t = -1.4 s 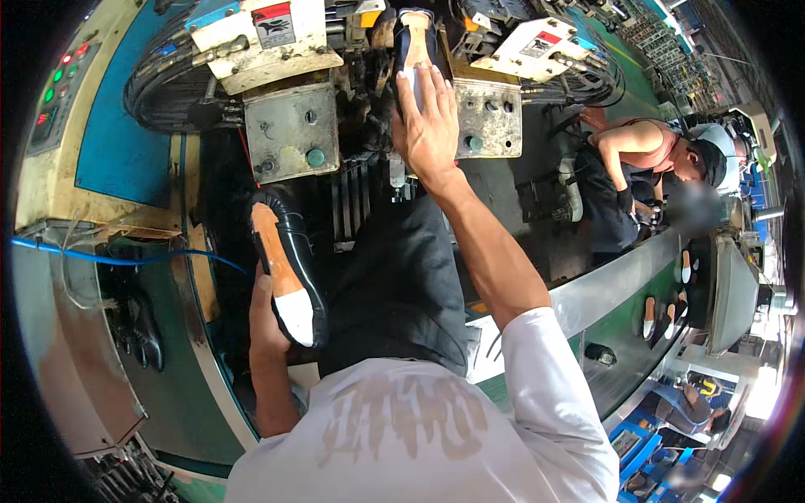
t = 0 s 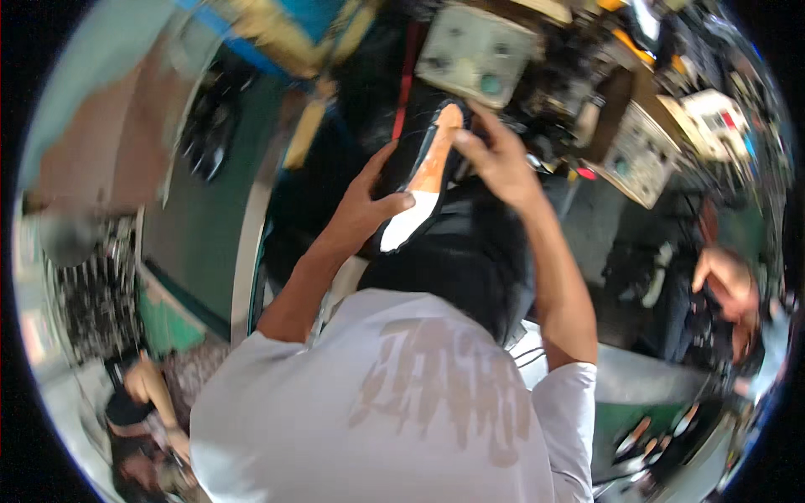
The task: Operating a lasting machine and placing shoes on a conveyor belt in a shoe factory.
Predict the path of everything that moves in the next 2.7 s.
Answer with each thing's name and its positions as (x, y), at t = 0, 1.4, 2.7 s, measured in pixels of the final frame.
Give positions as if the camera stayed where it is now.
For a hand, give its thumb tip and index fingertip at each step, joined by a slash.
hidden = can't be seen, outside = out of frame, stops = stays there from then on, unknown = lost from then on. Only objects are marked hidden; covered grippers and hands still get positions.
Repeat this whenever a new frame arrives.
left hand: (412, 203)/(396, 144) (359, 1)/outside outside
right hand: (462, 135)/(481, 107) (524, 209)/(538, 193) (525, 206)/(538, 192)

